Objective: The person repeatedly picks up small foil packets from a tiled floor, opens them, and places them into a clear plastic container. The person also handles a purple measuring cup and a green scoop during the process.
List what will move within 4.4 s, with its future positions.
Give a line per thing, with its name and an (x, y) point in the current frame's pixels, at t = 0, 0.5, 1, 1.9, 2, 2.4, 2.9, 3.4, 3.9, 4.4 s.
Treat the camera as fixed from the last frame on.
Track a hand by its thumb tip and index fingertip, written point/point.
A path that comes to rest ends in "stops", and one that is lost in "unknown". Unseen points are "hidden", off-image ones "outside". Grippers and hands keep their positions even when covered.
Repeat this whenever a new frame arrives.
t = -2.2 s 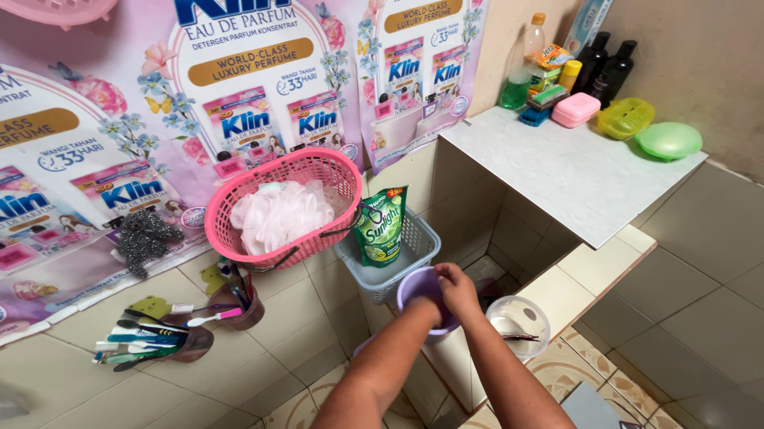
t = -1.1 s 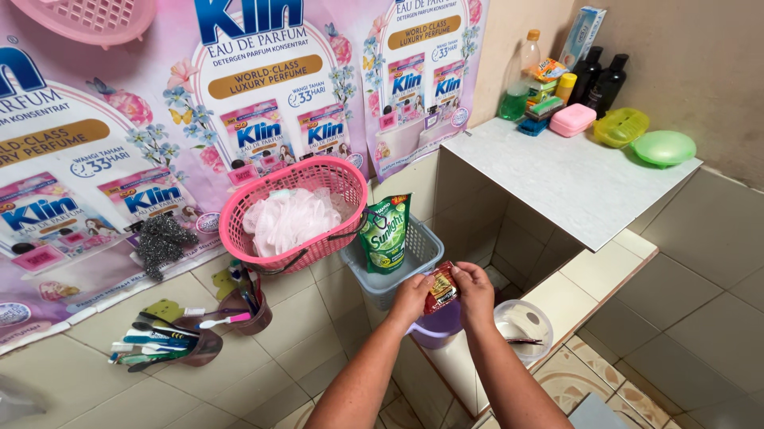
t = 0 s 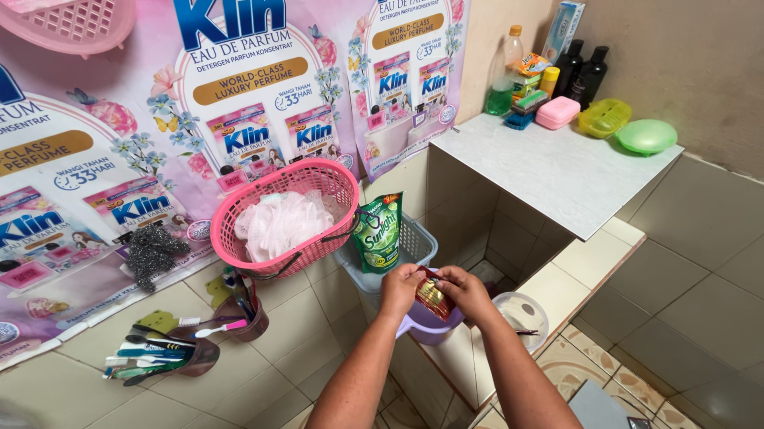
red and gold foil packet: (433, 296) (437, 303) (435, 300) (432, 294) (431, 293) (434, 298) (458, 297) (511, 309) (509, 324) hidden
left hand: (423, 274)/(424, 273) (411, 285)/(413, 278) (419, 292)/(426, 286) (423, 284)/(423, 281) (422, 282)/(421, 282) (425, 282)/(422, 283) (447, 278)/(452, 279) (495, 300)/(497, 299) (490, 319)/(489, 315) (486, 313)/(488, 309)
right hand: (438, 283)/(436, 279) (434, 291)/(444, 293) (429, 311)/(429, 310) (442, 285)/(439, 279) (442, 283)/(441, 280) (442, 284)/(448, 284) (472, 299)/(470, 293) (528, 309)/(525, 303) (526, 323)/(520, 314) (492, 332)/(494, 326)

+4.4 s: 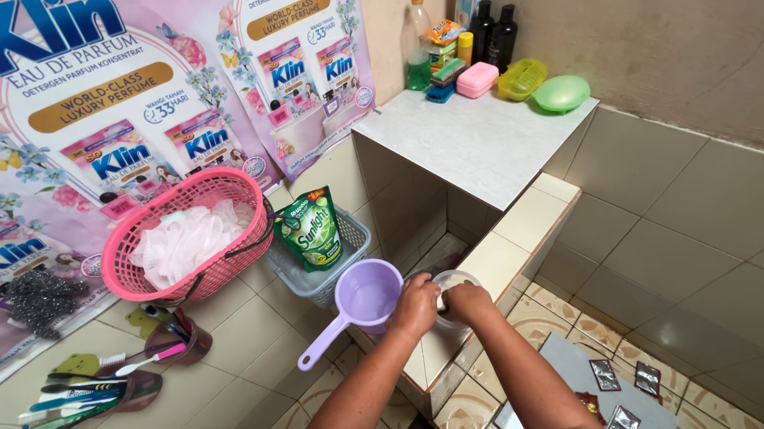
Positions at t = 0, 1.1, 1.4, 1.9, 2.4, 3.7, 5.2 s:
clear plastic container: (455, 297) (488, 309) (532, 313) (540, 314) (469, 308) (449, 301) (441, 305)
left hand: (436, 293)/(438, 289) (451, 305)/(456, 299) (475, 317)/(477, 308) (477, 321)/(479, 314) (448, 310)/(444, 288) (448, 332)/(463, 320) (454, 335)/(458, 318)
right hand: (448, 310)/(450, 303) (478, 325)/(477, 306) (554, 324)/(547, 296) (563, 329)/(554, 299) (472, 335)/(458, 320) (451, 339)/(472, 273) (463, 369)/(493, 333)

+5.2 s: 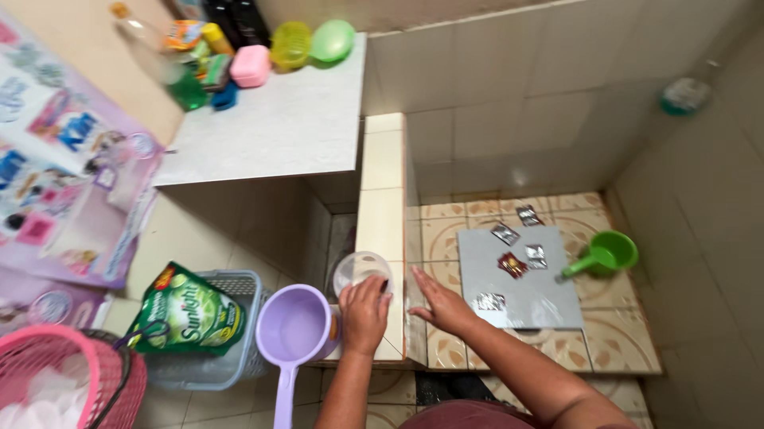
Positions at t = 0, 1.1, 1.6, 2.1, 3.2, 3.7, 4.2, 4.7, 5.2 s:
red and gold foil packet: (511, 265) (511, 265) (511, 265) (511, 265) (511, 265) (502, 276) (517, 269) (537, 273) (558, 270)
left hand: (389, 294)/(382, 278) (455, 377)/(454, 359) (470, 353)/(463, 345) (501, 341)/(495, 335) (486, 339)/(483, 337) (476, 345)/(472, 346) (486, 333)/(480, 328) (504, 311)/(500, 306) (518, 289)/(519, 290)
right hand: (413, 312)/(415, 267) (508, 394)/(506, 365) (552, 361)/(548, 342) (561, 361)/(554, 347) (502, 302)/(494, 288) (505, 307)/(504, 304) (515, 304)/(511, 299) (538, 304)/(535, 297) (553, 295)/(549, 279)

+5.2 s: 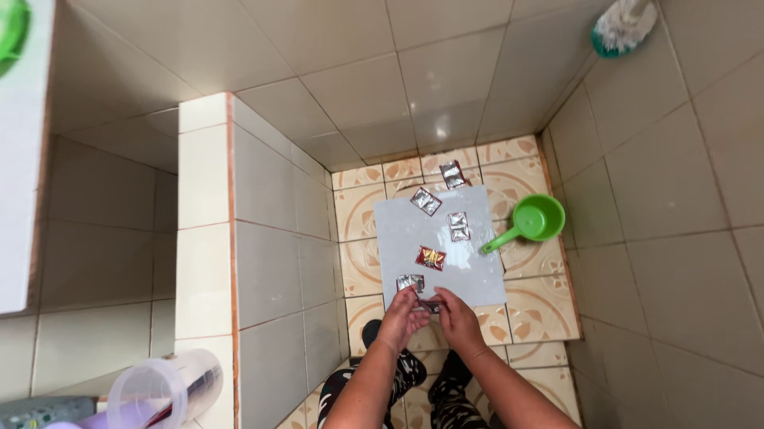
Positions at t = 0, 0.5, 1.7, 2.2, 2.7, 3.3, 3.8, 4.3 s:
red and gold foil packet: (427, 305) (421, 337) outside outside hidden hidden hidden hidden
left hand: (412, 293)/(417, 289) (421, 323)/(420, 314) (287, 412)/(274, 382) outside outside outside (145, 405)/(150, 394) (137, 403)/(143, 391)
right hand: (443, 306)/(439, 289) (433, 313)/(435, 294) (314, 365)/(318, 367) outside (139, 424)/(149, 412) (119, 427)/(128, 414) outside outside

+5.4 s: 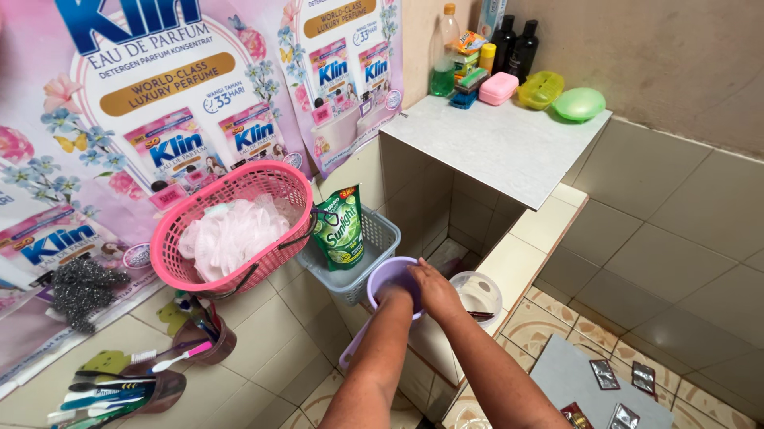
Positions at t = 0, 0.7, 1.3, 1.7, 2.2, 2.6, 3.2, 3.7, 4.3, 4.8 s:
red and gold foil packet: hidden (407, 273) (405, 272) (406, 279) (408, 288) (417, 277) (418, 225) (417, 251) (472, 277) (477, 302)
left hand: (407, 289)/(408, 287) (402, 249)/(402, 248) (390, 249)/(388, 251) (396, 278)/(401, 271) (395, 267)/(398, 260) (399, 266)/(407, 265) (396, 234)/(399, 228) (401, 254)/(403, 251) (451, 273)/(453, 270) (463, 301)/(464, 298)
right hand: (419, 281)/(410, 268) (410, 256)/(411, 250) (404, 257)/(402, 255) (409, 281)/(411, 281) (406, 289)/(401, 284) (419, 270)/(428, 268) (450, 280)/(449, 258) (471, 278)/(466, 268) (496, 277)/(493, 269) (494, 284)/(489, 280)

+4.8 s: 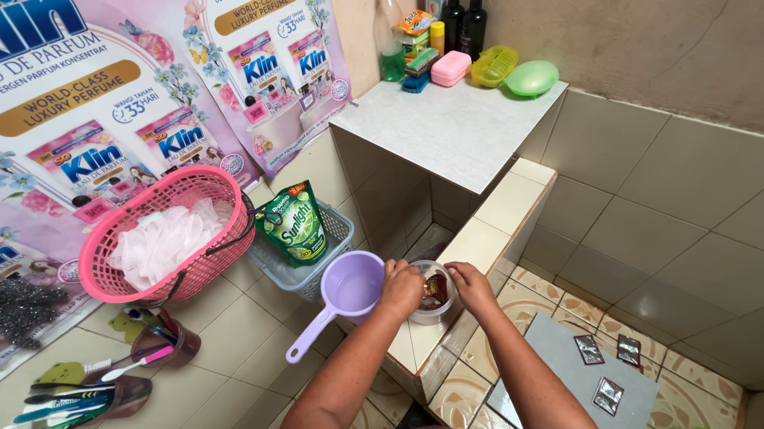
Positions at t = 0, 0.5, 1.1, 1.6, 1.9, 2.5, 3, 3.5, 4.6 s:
clear plastic container: (430, 293) (430, 293) (432, 292) (513, 267) (571, 276) (574, 273) (457, 299) (433, 292) (429, 287)
left hand: (419, 289)/(420, 286) (411, 286)/(411, 286) (431, 298)/(431, 295) (500, 288)/(504, 283) (547, 294)/(565, 278) (549, 293)/(567, 279) (463, 299)/(464, 292) (436, 292)/(441, 290) (451, 403)/(465, 402)
right hand: (451, 270)/(448, 265) (447, 273)/(445, 267) (448, 290)/(445, 286) (519, 304)/(536, 273) (571, 320)/(589, 289) (575, 317)/(594, 284) (475, 305)/(468, 294) (454, 294)/(450, 285) (475, 414)/(477, 406)

